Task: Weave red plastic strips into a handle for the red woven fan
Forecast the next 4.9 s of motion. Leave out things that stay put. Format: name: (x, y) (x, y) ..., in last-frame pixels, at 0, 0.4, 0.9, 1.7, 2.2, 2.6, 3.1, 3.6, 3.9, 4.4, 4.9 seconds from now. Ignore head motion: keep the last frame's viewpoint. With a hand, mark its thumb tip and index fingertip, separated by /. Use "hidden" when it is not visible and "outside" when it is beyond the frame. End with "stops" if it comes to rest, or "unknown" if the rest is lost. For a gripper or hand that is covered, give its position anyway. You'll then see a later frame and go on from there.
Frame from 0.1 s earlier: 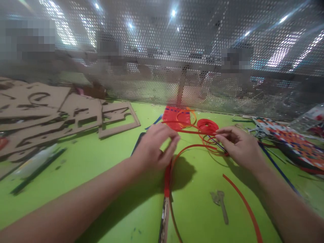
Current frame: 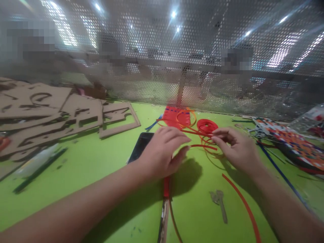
red plastic strip: (195, 132) (201, 142) (195, 136) (188, 129) (188, 128) (191, 128) (195, 131) (192, 134) (193, 133) stops
small metal snips: (217, 143) (218, 143) (218, 143) (223, 131) (205, 130) (203, 136) (208, 141) (204, 140) (202, 140) (204, 140) (208, 139)
left hand: (186, 146)/(190, 143) (202, 143)/(201, 150) (194, 137)/(191, 149) (186, 131)/(183, 142) (186, 129)/(184, 139) (189, 130)/(188, 137) (193, 132)/(192, 138) (193, 126)/(185, 141) (203, 133)/(195, 145) (203, 134)/(192, 149) (208, 129)/(192, 148)
right hand: (212, 139)/(212, 135) (206, 141)/(207, 138) (219, 148)/(218, 146) (220, 137)/(213, 136) (206, 139)/(206, 149) (204, 142)/(198, 133) (208, 141)/(203, 128) (205, 148)/(195, 134) (207, 148)/(194, 138) (199, 148)/(195, 142) (202, 146)/(199, 139)

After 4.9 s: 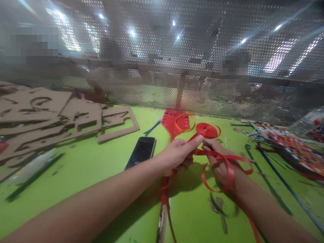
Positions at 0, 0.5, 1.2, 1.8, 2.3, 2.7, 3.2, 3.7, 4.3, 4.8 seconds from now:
red plastic strip: (193, 138) (192, 138) (194, 138) (194, 137) (192, 129) (193, 133) (199, 141) (196, 137) (185, 135) (191, 133)
small metal snips: (207, 144) (207, 143) (209, 139) (209, 139) (206, 141) (204, 142) (209, 139) (208, 137) (217, 130) hidden
left hand: (206, 134)/(191, 153) (204, 136)/(192, 152) (201, 137)/(192, 154) (199, 136)/(190, 153) (197, 130)/(187, 147) (199, 133)/(190, 151) (204, 142)/(194, 160) (199, 137)/(190, 155) (189, 131)/(181, 146) (197, 135)/(187, 152)
right hand: (201, 151)/(198, 144) (203, 148)/(199, 141) (205, 143)/(202, 142) (205, 146)/(203, 142) unknown

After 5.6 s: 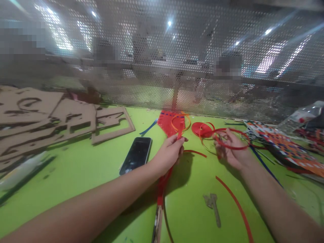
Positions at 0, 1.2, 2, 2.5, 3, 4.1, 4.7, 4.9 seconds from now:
red plastic strip: (179, 135) (193, 142) (189, 159) (198, 157) (208, 147) (204, 138) (197, 135) (198, 134)
left hand: (184, 139)/(186, 142) (194, 146)/(192, 158) (194, 165)/(201, 189) (192, 177)/(197, 179) (189, 163)/(187, 183) (174, 146)/(177, 154) (167, 140)/(169, 145) (166, 139)/(168, 143)

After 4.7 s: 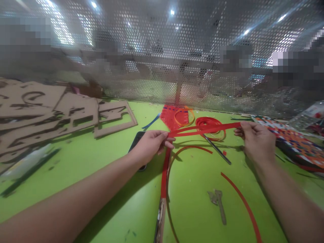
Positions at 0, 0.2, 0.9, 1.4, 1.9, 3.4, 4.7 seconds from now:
red plastic strip: (202, 130) (203, 129) (207, 130) (211, 132) (211, 133) (216, 139) (214, 134)
left hand: (170, 134)/(172, 140) (169, 133)/(171, 138) (173, 134)/(175, 141) (176, 138)/(177, 147) (181, 141)/(179, 146) (186, 153)/(176, 162) (182, 145)/(179, 150)
right hand: (241, 122)/(239, 124) (241, 122)/(239, 126) (248, 120)/(247, 125) (251, 120)/(249, 128) (243, 122)/(242, 126) (254, 119)/(253, 128) (251, 120)/(253, 126)

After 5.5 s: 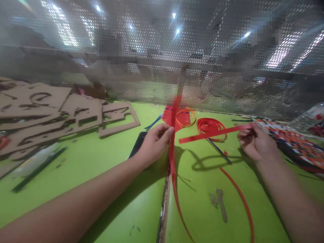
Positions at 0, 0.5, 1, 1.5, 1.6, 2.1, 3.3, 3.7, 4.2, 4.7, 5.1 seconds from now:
red plastic strip: (215, 134) (205, 160) (199, 165) (193, 174) (192, 174) (206, 150) (193, 142) (196, 137) (189, 131) (191, 135) (193, 134)
curved red plastic strip: (174, 172) (175, 170) (191, 157) (197, 174) (198, 175) (198, 175) (198, 175) (198, 175) (175, 188) (176, 169) (168, 213)
left hand: (176, 129)/(173, 135) (185, 121)/(182, 129) (189, 93)/(192, 96) (194, 115)/(191, 111) (199, 121)/(194, 118) (186, 180)/(184, 161) (178, 151)/(178, 144) (174, 146)/(175, 141) (174, 145)/(174, 137) (182, 148)/(181, 133) (181, 148)/(180, 133)
right hand: (250, 119)/(251, 127) (234, 124)/(236, 129) (226, 128)/(232, 131) (221, 129)/(220, 135) (221, 129)/(220, 135) (230, 123)/(230, 129) (235, 230)/(203, 189) (191, 224)/(179, 202) (189, 156)/(189, 156) (181, 181)/(181, 180) (188, 187)/(184, 186)

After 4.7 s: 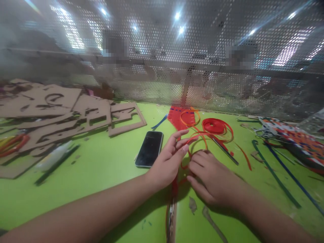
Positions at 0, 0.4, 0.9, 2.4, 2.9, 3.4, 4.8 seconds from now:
red plastic strip: (198, 135) (200, 134) (200, 150) (212, 146) (212, 146) (212, 146) (198, 135)
curved red plastic strip: (185, 167) (179, 208) (197, 175) (198, 173) (207, 174) (197, 173) (182, 147)
left hand: (190, 147)/(189, 133) (189, 147)/(187, 133) (187, 154)/(188, 145) (186, 157)/(183, 161) (228, 220)/(205, 228) (204, 161)/(194, 178) (186, 140)/(181, 137)
right hand: (188, 179)/(189, 178) (196, 185)/(191, 184) (189, 178)/(186, 173) (191, 161)/(193, 161) (200, 145)/(202, 145) (199, 150)/(197, 150) (182, 164)/(182, 163)

